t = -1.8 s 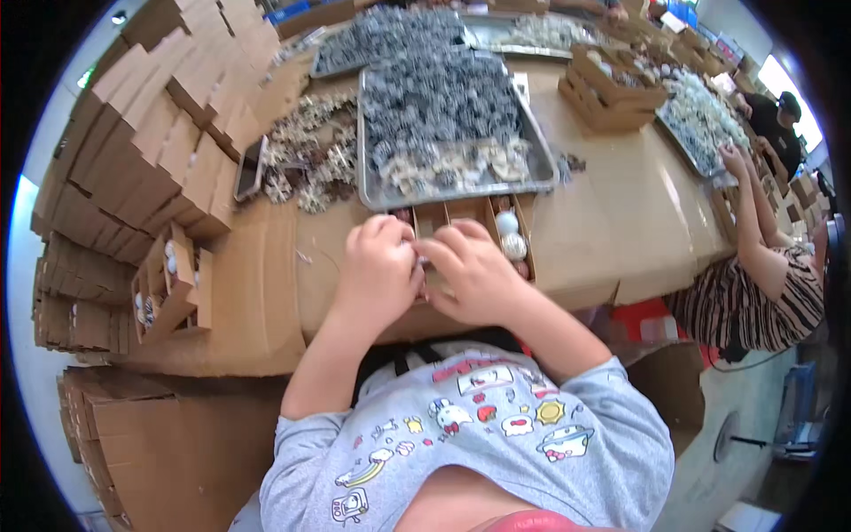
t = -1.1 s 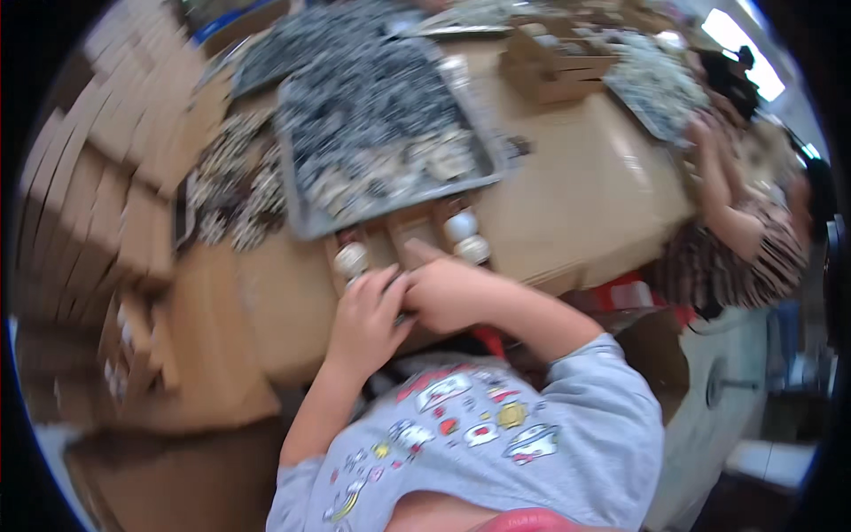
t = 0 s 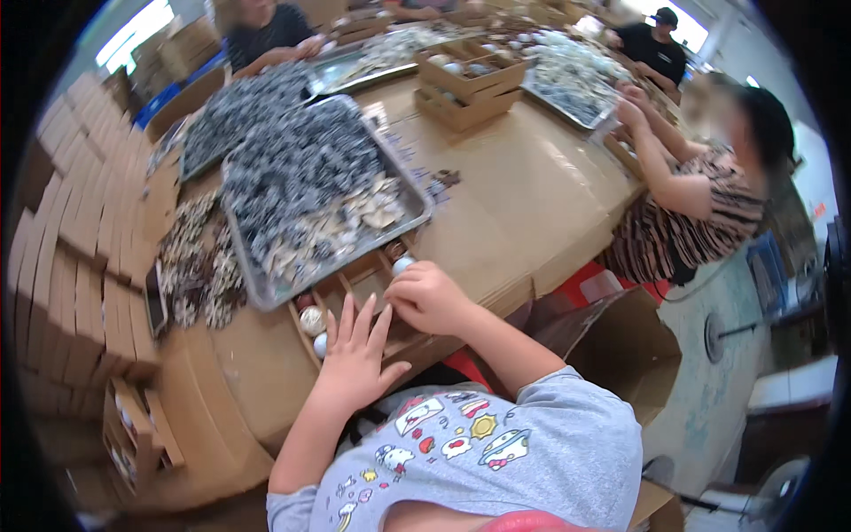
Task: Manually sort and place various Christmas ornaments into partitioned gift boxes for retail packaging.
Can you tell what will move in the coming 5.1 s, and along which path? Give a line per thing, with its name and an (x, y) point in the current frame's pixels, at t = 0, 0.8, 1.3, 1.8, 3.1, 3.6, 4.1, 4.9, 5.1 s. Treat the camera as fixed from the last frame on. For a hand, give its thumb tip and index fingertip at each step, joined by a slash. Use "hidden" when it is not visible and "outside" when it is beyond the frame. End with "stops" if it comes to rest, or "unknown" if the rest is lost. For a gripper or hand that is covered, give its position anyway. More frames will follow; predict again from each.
bunch of brown wooden snowflakes: hidden hidden hidden (187, 252) (228, 398) (218, 364) (205, 342) (203, 413) (201, 406)
left hand: (405, 365)/(383, 306) (266, 344)/(223, 319) (228, 437)/(197, 425) (209, 343)/(209, 324) (208, 394)/(213, 386) (202, 359)/(206, 350) (196, 341)/(199, 328) (200, 409)/(204, 399) (204, 401)/(198, 393)
right hand: (398, 303)/(394, 298) (384, 260)/(373, 258) (218, 264)/(212, 249) (185, 260)/(183, 248) (244, 271)/(233, 256) (203, 265)/(194, 262) (184, 325)/(173, 325) (195, 395)/(191, 396) (200, 390)/(198, 385)

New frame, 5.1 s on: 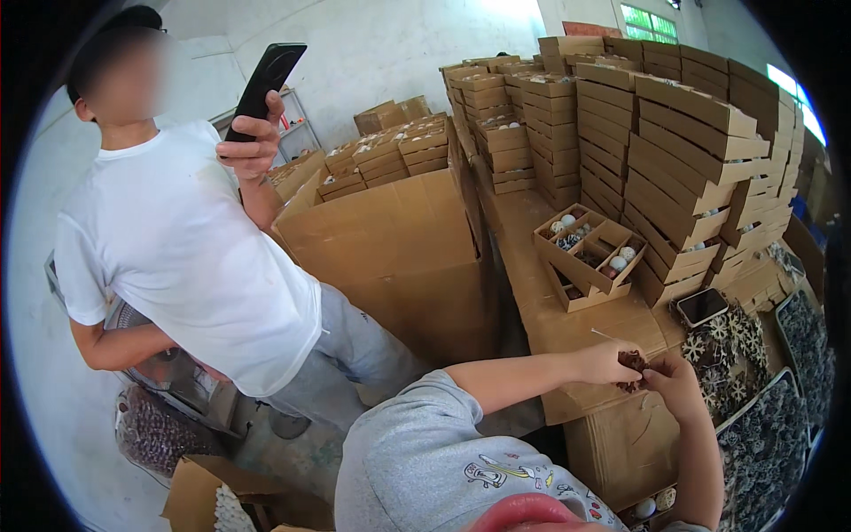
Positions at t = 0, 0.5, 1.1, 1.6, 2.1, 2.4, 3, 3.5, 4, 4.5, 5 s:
bunch of brown wooden snowflakes: (632, 370) (642, 391) (647, 385) (656, 406) (666, 421) (670, 421) (668, 484) (663, 483) (668, 474) (658, 470) (647, 469)
left hand: (637, 378)/(642, 370) (635, 400)/(666, 373) (654, 389)/(656, 395) (646, 418)/(662, 415) (662, 437)/(676, 437) (671, 431)/(686, 429) (658, 492)/(679, 488) (662, 493)/(668, 497) (667, 489)/(685, 493) (661, 479)/(678, 471) (661, 471)/(657, 486)
right hand: (646, 374)/(648, 372) (658, 378)/(655, 379) (691, 351)/(684, 358) (665, 385)/(659, 385) (693, 385)/(685, 386) (704, 386)/(693, 387) (664, 494)/(682, 488) (671, 505)/(677, 501) (689, 514)/(718, 488) (668, 470)/(691, 461) (728, 437)/(724, 439)

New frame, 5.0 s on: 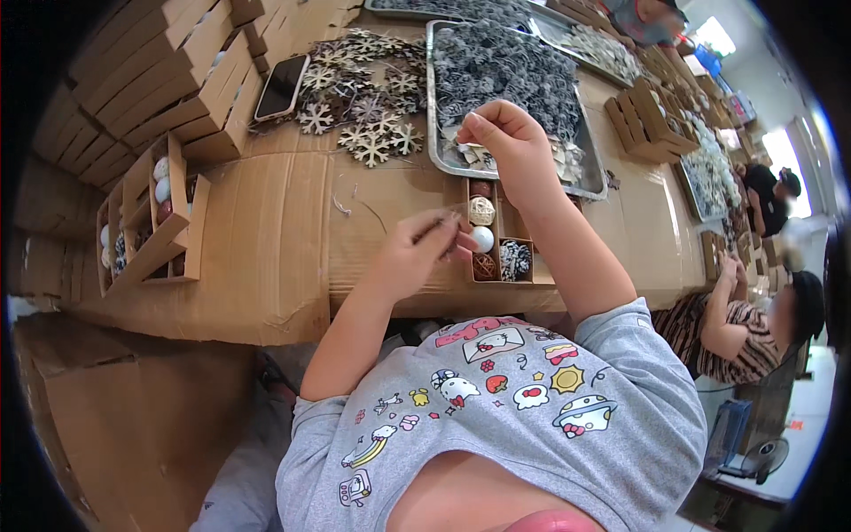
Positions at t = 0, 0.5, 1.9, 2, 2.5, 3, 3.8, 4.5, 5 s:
bunch of brown wooden snowflakes: (439, 234) (396, 231) (306, 256) (300, 260) (299, 265) (303, 264) (327, 194) (353, 189) (357, 201)
left hand: (452, 219)/(467, 225) (413, 222)/(414, 209) (284, 238)/(302, 234) (277, 242)/(293, 237) (276, 247)/(288, 242) (279, 247)/(291, 242) (306, 170)/(326, 170) (375, 181)/(374, 176) (319, 180)/(342, 173)
right hand: (467, 119)/(466, 125) (385, 200)/(379, 196) (370, 103)/(385, 106) (375, 98)/(391, 101) (375, 120)/(391, 112) (383, 115)/(392, 111) (348, 78)/(347, 85) (367, 100)/(365, 104) (341, 114)/(343, 122)

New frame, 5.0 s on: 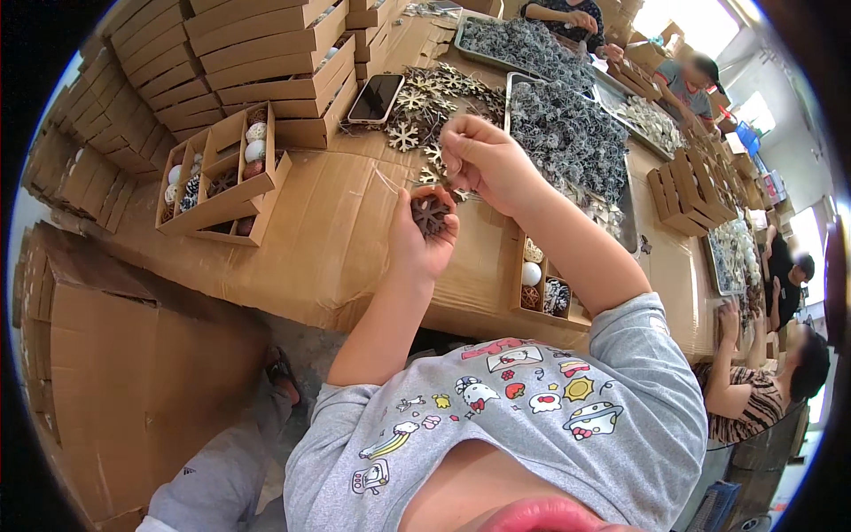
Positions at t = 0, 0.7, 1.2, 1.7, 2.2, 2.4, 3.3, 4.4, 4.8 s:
bunch of brown wooden snowflakes: (429, 215) (442, 237) (436, 240) (393, 230) (376, 223) (371, 222) (371, 218) (462, 188) (457, 178)
left hand: (399, 189)/(423, 187) (405, 198)/(457, 205) (410, 207)/(450, 213) (385, 211)/(395, 203) (358, 207)/(369, 197) (353, 207)/(365, 198) (353, 201)/(363, 195) (458, 161)/(466, 160) (470, 172)/(466, 166)
right hand: (446, 134)/(445, 141) (426, 183)/(430, 176) (417, 181)/(419, 181) (460, 152)/(460, 148) (443, 175)/(446, 169) (434, 159)/(439, 152) (450, 122)/(449, 120) (484, 115)/(482, 119) (485, 115)/(482, 119)

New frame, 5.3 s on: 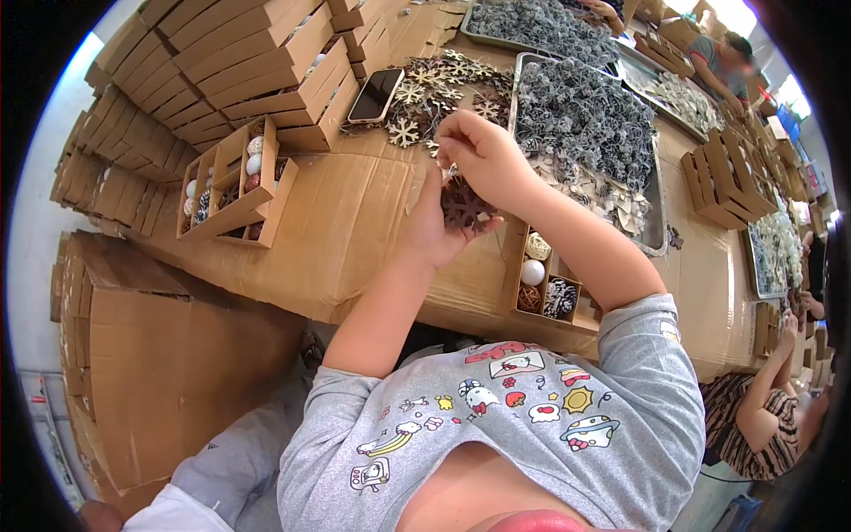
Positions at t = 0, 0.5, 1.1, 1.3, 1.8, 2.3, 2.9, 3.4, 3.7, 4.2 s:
bunch of brown wooden snowflakes: (464, 205) (487, 249) (548, 272) (558, 271) (604, 298) (600, 318) (619, 300) (577, 311) (577, 306) (592, 312)
left hand: (440, 164)/(476, 170) (483, 263)/(499, 259) (546, 279)/(551, 257) (547, 278)/(555, 257) (583, 294)/(601, 288) (582, 310)/(609, 308) (599, 320)/(616, 293) (525, 298)/(541, 269) (511, 287)/(525, 251) (515, 282)/(518, 243)
right hand: (442, 139)/(444, 142) (543, 242)/(527, 177) (580, 273)/(562, 259) (561, 282)/(563, 257) (628, 280)/(629, 278) (594, 286)/(594, 286) (616, 310)/(628, 287) (585, 315)/(586, 308) (581, 317)/(580, 297) (613, 300)/(620, 285)

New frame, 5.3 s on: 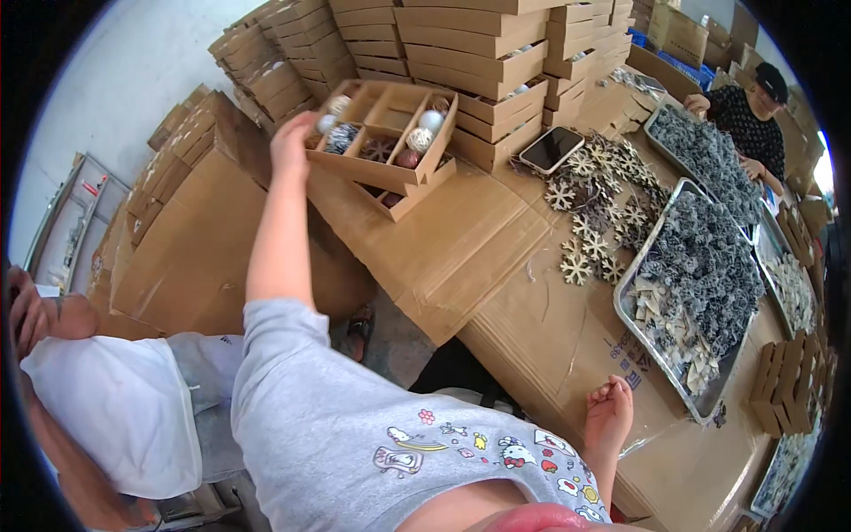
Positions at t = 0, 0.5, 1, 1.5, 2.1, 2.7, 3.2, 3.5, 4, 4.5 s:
partitioned cardboard ornament box: (380, 128) (389, 129) (385, 126) (377, 128) (383, 132) (388, 114) (419, 125) stops
bunch of brown wooden snowflakes: (378, 149) (379, 145) (362, 136) (360, 143) (364, 146) hidden hidden hidden hidden hidden
partitioned cardboard ornament box: (380, 173) (380, 173) (393, 155) (382, 152) (386, 154) (411, 143) (464, 165) stops
partitioned cardboard ornament box: (396, 192) (396, 192) (396, 192) (396, 192) (395, 181) (426, 171) (455, 189) stops
left hand: (305, 128)/(308, 115) (312, 148)/(322, 143) (309, 142)/(317, 130) (307, 153)/(311, 146) (315, 148)/(322, 141) (332, 146)/(345, 143) (370, 268)/(363, 243) (519, 312)/(530, 298) (528, 298)/(536, 291) (522, 294)/(531, 291)
right hand: (620, 385)/(613, 377) (439, 204)/(469, 159) (435, 147)/(457, 131) (447, 129)/(446, 131) (466, 124)/(459, 123) (444, 147)/(441, 153) (656, 388)/(658, 381) (657, 477)/(664, 474) (652, 483)/(661, 479) (648, 487)/(656, 482)

